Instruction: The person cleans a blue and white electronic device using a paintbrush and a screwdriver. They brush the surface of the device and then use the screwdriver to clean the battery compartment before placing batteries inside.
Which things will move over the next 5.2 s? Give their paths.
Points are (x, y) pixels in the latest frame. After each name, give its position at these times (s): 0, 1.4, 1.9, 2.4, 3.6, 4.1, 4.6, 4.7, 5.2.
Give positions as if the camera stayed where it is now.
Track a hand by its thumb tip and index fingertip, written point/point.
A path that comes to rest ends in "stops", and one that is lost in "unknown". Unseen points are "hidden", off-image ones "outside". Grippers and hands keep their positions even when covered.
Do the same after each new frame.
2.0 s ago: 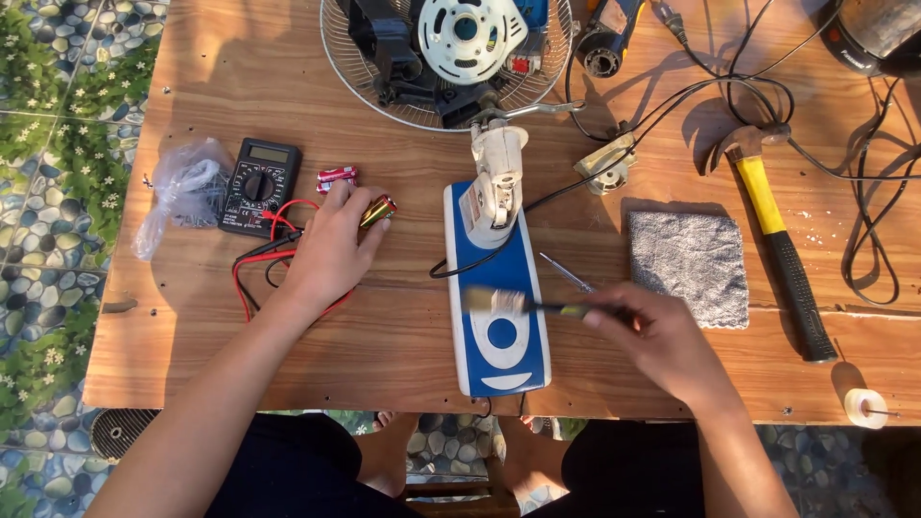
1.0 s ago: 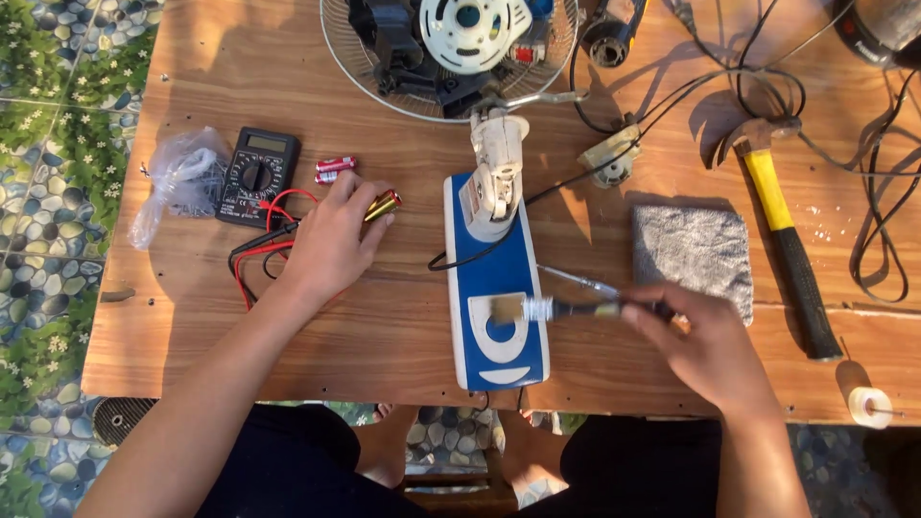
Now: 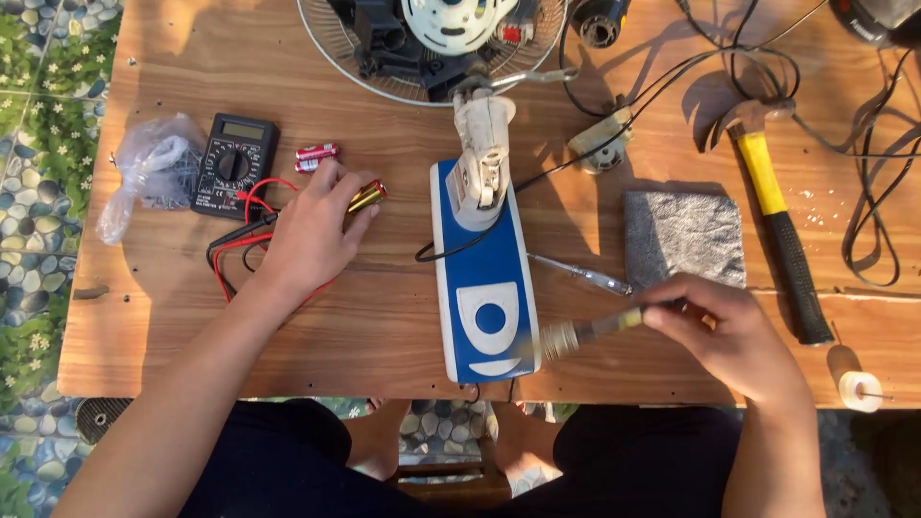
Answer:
small paintbrush: (602, 325) (572, 270) (612, 216) (577, 235) (574, 198) (632, 174) (563, 179) (621, 134) (668, 226)
right hand: (666, 295)/(663, 285) (615, 294)/(607, 275) (633, 263)/(635, 248) (633, 250)/(635, 240) (575, 235)/(577, 216) (661, 219)/(663, 193) (607, 211)/(613, 185) (614, 210)/(619, 176) (753, 223)/(731, 213)

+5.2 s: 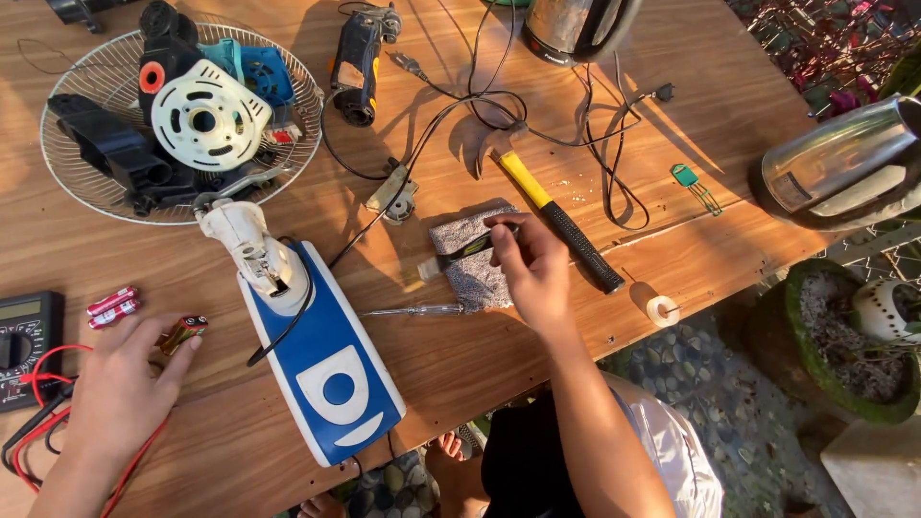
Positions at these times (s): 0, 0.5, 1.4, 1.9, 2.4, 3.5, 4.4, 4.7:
small paintbrush: (460, 253) (531, 221) (508, 254) stops
clear-handled tester screwdriver: (420, 311) (420, 311) (415, 311) (385, 313) (411, 291) (381, 308) (344, 289) (334, 295)
9V battery: (181, 334) (186, 335) (199, 336) (195, 337) (209, 330) (230, 341) stops
left hand: (193, 343)/(182, 322) (196, 346)/(182, 326) (208, 345)/(195, 330) (201, 348)/(189, 329) (217, 342)/(203, 323) (223, 340)/(223, 332) stops
right hand: (496, 232)/(486, 229) (557, 229)/(564, 236) (445, 321)/(446, 310) (421, 316)/(421, 308) (447, 289)/(443, 276) (398, 303)/(393, 297) (343, 288)/(356, 284) (332, 301)/(338, 294)

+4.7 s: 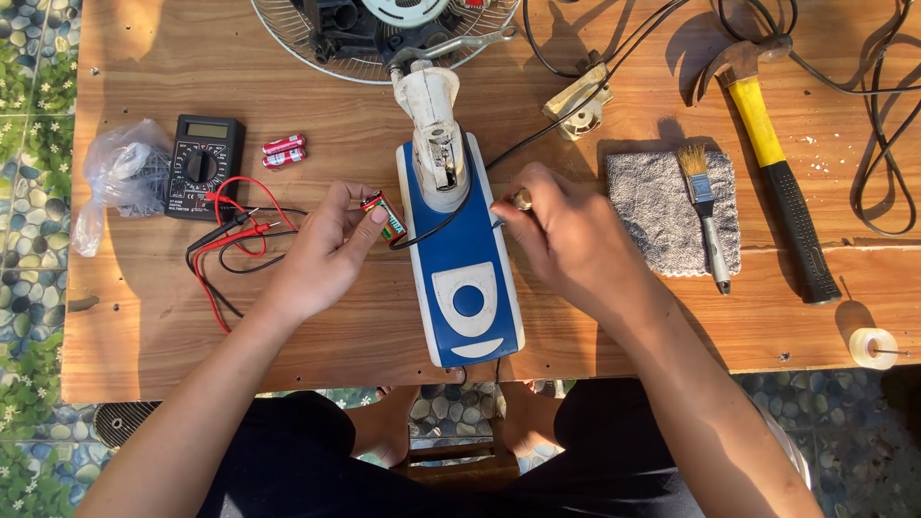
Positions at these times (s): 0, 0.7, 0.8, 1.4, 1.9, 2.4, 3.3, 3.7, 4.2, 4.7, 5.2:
clear-handled tester screwdriver: (509, 210) (519, 220) (516, 217) (533, 216) (525, 228) (531, 221) (549, 217) (606, 213) (827, 162) (580, 231) (560, 269)
9V battery: (384, 216) (382, 214) (382, 213) (378, 204) (379, 211) (381, 211) (382, 215) (377, 217) (385, 234) (425, 270) (430, 296)
left hand: (374, 216)/(376, 207) (373, 210)/(376, 202) (372, 209)/(374, 201) (372, 204)/(371, 195) (374, 207)/(373, 198) (375, 208)/(377, 199) (377, 212)/(376, 203) (379, 230)/(381, 198) (387, 257)/(387, 217) (427, 287)/(419, 246) (446, 305)/(458, 273)
right hand: (504, 215)/(512, 209) (503, 224)/(512, 215) (508, 216)/(520, 210) (539, 208)/(552, 203) (536, 218)/(549, 215) (536, 212)/(554, 207) (548, 212)/(559, 214) (628, 205)/(628, 194) (822, 190)/(836, 203) (586, 268)/(571, 234) (525, 289)/(525, 270)

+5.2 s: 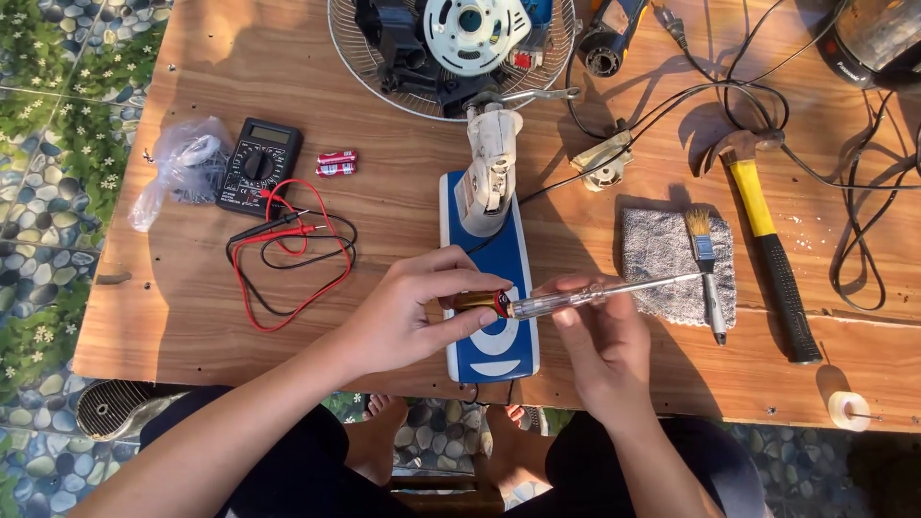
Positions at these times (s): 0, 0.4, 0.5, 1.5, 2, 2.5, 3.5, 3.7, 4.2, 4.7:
clear-handled tester screwdriver: (597, 294) (602, 296) (602, 296) (599, 308) (590, 287) (506, 309) (502, 318) (504, 317) (510, 320) (519, 314)
9V battery: (481, 302) (480, 305) (479, 305) (475, 305) (479, 295) (472, 271) (461, 253) (461, 254) (464, 261) (464, 263)
left hand: (494, 312)/(510, 284) (494, 314)/(511, 287) (495, 313)/(512, 286) (491, 312)/(507, 285) (488, 309)/(500, 273) (478, 290)/(481, 257) (467, 273)/(461, 242) (466, 274)/(463, 244) (468, 280)/(466, 252) (470, 281)/(467, 254)
right hand: (564, 308)/(565, 291) (565, 309)/(568, 293) (563, 309)/(567, 295) (549, 317)/(557, 302) (573, 301)/(562, 294) (507, 342)/(508, 295) (503, 346)/(503, 316) (506, 343)/(502, 309) (514, 346)/(506, 312) (518, 346)/(509, 315)

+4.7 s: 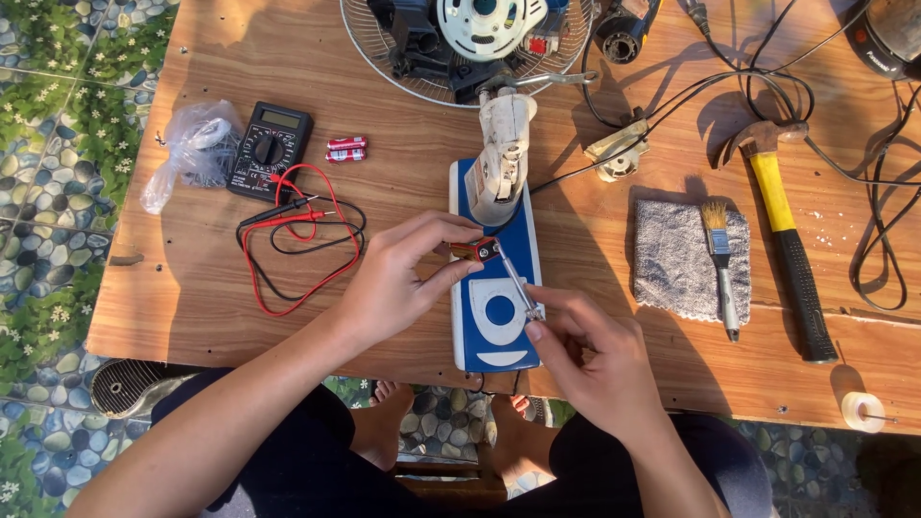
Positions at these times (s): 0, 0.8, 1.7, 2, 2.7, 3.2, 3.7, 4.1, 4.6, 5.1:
clear-handled tester screwdriver: (528, 304) (522, 309) (526, 310) (528, 310) (538, 314) (537, 314) (537, 313) (533, 313) (526, 318) (520, 331)
9V battery: (473, 250) (472, 243) (471, 244) (472, 246) (478, 254) (473, 251) (471, 249) (466, 249) (463, 256) (451, 268)
left hand: (479, 270)/(477, 241) (478, 264)/(473, 234) (477, 264)/(472, 233) (476, 264)/(473, 235) (467, 258)/(485, 237) (444, 252)/(490, 240) (442, 258)/(491, 239) (446, 256)/(490, 236) (460, 254)/(467, 239) (458, 251)/(431, 249)

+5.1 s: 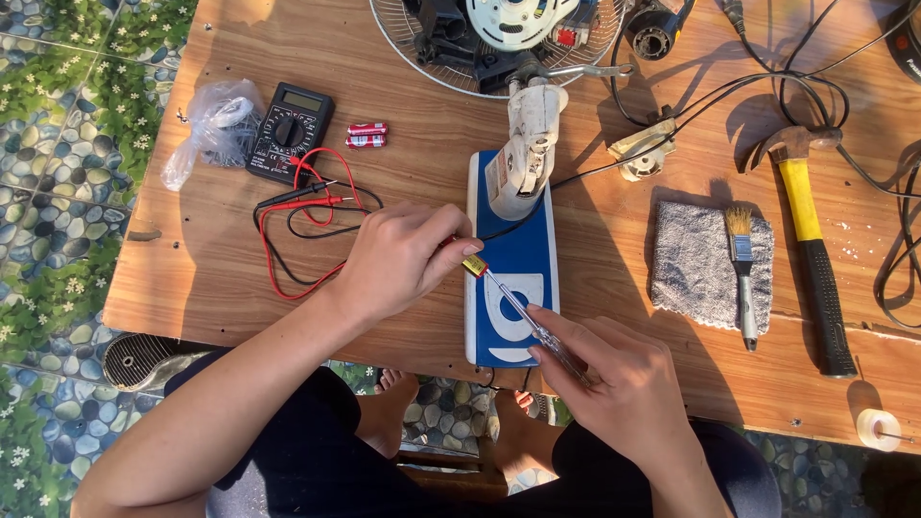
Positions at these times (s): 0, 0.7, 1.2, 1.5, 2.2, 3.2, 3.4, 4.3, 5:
clear-handled tester screwdriver: (537, 328) (514, 340) (502, 338) (515, 329) (529, 330) (522, 333) stops
9V battery: (469, 260) (459, 267) (453, 261) (456, 249) (456, 261) stops
left hand: (477, 244)/(449, 240) (483, 243)/(472, 252) (466, 227)/(431, 254) (469, 219)/(452, 244) (478, 225)/(445, 257) (481, 229)/(431, 260) (481, 227)/(437, 260) stops
right hand: (538, 351)/(531, 310) (514, 356)/(507, 320) (506, 359)/(501, 320) (515, 353)/(512, 312) (529, 349)/(526, 311) (532, 360)/(523, 320) (525, 362)/(519, 323) stops

